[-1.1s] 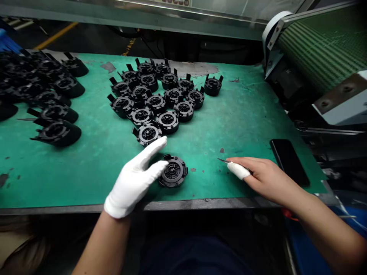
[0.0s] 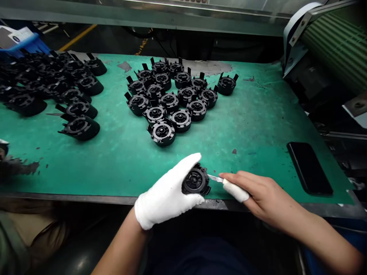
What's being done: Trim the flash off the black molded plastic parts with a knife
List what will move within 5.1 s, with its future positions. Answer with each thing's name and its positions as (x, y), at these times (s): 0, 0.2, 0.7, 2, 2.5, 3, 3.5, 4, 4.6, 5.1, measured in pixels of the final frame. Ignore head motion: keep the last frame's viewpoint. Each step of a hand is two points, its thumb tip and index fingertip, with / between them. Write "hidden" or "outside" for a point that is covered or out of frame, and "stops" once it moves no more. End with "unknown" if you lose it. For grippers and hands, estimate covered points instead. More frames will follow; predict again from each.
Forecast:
round black plastic part: (195, 180) (196, 181) (196, 181) hidden hidden hidden (205, 178) (200, 180) stops
slim trimming knife: (223, 182) (220, 184) (215, 186) hidden hidden (240, 170) (223, 180) (228, 177) (217, 186) (219, 180)
left hand: (199, 199)/(197, 156) (211, 203)/(195, 157) (213, 196)/(197, 160) unknown
right hand: (237, 189)/(219, 178) (236, 192)/(218, 179) (233, 196)/(214, 183) unknown

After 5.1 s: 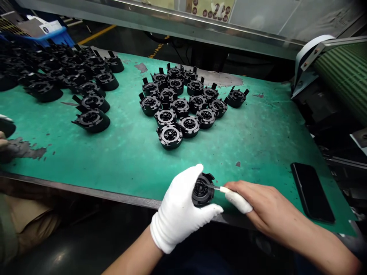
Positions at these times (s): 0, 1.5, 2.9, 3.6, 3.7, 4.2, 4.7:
slim trimming knife: (222, 190) (221, 191) (217, 195) (224, 187) (220, 188) (223, 192) (222, 203)
right hand: (238, 200)/(221, 192) (234, 204)/(223, 201) (235, 209)/(225, 210) (239, 196)/(226, 190) (238, 195)/(225, 192) (241, 205)/(226, 199) (241, 220)/(224, 210)

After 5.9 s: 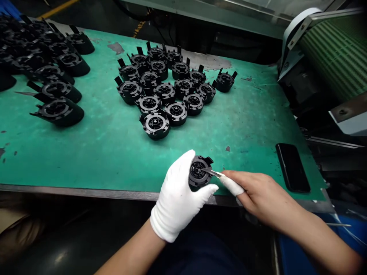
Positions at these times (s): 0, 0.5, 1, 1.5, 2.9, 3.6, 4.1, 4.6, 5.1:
round black plastic part: (200, 172) (200, 172) (200, 180) (206, 177) (202, 177) (203, 177) (202, 177) (203, 176) (205, 176)
slim trimming knife: (220, 176) (221, 180) (212, 174) (228, 183) (223, 188) (214, 195) (218, 181) (220, 182) (219, 173)
left hand: (213, 187)/(193, 154) (215, 187)/(193, 155) (212, 197)/(190, 165) (214, 200)/(196, 151) (225, 199)/(207, 168) (225, 197)/(207, 167) (221, 195)/(206, 167) (218, 188)/(210, 170) (217, 185)/(206, 165)
right hand: (233, 185)/(217, 177) (233, 194)/(217, 186) (216, 183)/(208, 180) (245, 200)/(227, 179) (239, 202)/(219, 190) (230, 212)/(212, 197) (232, 192)/(220, 178) (234, 192)/(221, 178) (232, 183)/(220, 170)

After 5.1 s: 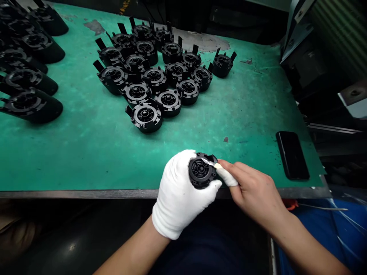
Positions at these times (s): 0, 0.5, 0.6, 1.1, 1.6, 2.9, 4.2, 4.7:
round black plastic part: (201, 170) (201, 169) (203, 169) (205, 170) (208, 172) (209, 173) (207, 176) (196, 189)
slim trimming knife: (216, 166) (220, 182) (221, 178) (238, 177) (229, 175) (221, 186) (226, 192) (228, 187)
left hand: (214, 179)/(202, 159) (223, 181)/(200, 161) (223, 179)/(202, 165) (200, 172)/(195, 153) (213, 181)/(212, 146) (226, 195)/(206, 151) (212, 185)/(203, 149) (191, 175)/(194, 156)
right hand: (230, 176)/(217, 163) (237, 194)/(222, 179) (238, 188)/(224, 174) (252, 190)/(234, 177) (242, 179)/(227, 172) (244, 202)/(220, 187) (247, 201)/(222, 190) (241, 199)/(223, 187)

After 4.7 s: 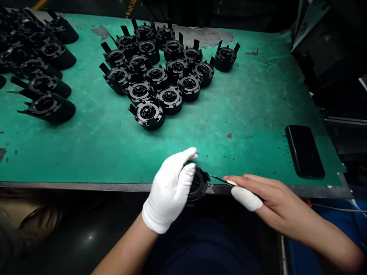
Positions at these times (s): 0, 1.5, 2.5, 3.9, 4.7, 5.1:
round black plastic part: (197, 183) (202, 180) (204, 180) (209, 181) (202, 182) (204, 178)
slim trimming knife: (231, 183) (219, 177) (216, 179) (223, 178) (232, 191) (222, 193)
left hand: (192, 170)/(195, 152) (193, 163)/(198, 151) (194, 164)/(199, 152) (198, 167)/(201, 156) (194, 163)/(195, 141) (213, 196)/(205, 154)
right hand: (243, 195)/(225, 183) (233, 187)/(220, 177) (231, 188)/(219, 176) (235, 187)/(224, 172) (254, 206)/(231, 189) (247, 210)/(218, 189)

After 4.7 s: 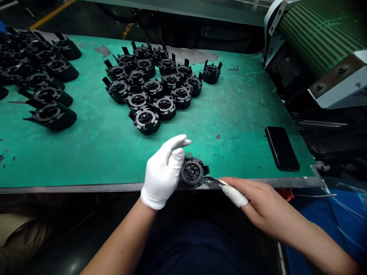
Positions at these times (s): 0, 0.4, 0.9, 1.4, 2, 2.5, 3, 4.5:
round black plastic part: (193, 173) (196, 172) (196, 175) (196, 174) (190, 169) (185, 167) (187, 172) (166, 162)
slim trimming knife: (221, 183) (213, 187) (213, 185) (212, 182) (210, 183) (209, 150) (210, 178) (204, 182)
left hand: (185, 156)/(186, 140) (205, 189)/(196, 151) (203, 190)/(200, 152) (203, 192)/(201, 151) (201, 179)/(177, 149) (189, 195)/(185, 175) (206, 185)/(178, 150) (160, 163)/(155, 144)
right hand: (240, 194)/(220, 181) (235, 200)/(209, 183) (234, 195)/(209, 184) (232, 191)/(209, 181) (200, 192)/(210, 188) (201, 158)/(203, 156) (225, 185)/(209, 175) (215, 199)/(206, 196)

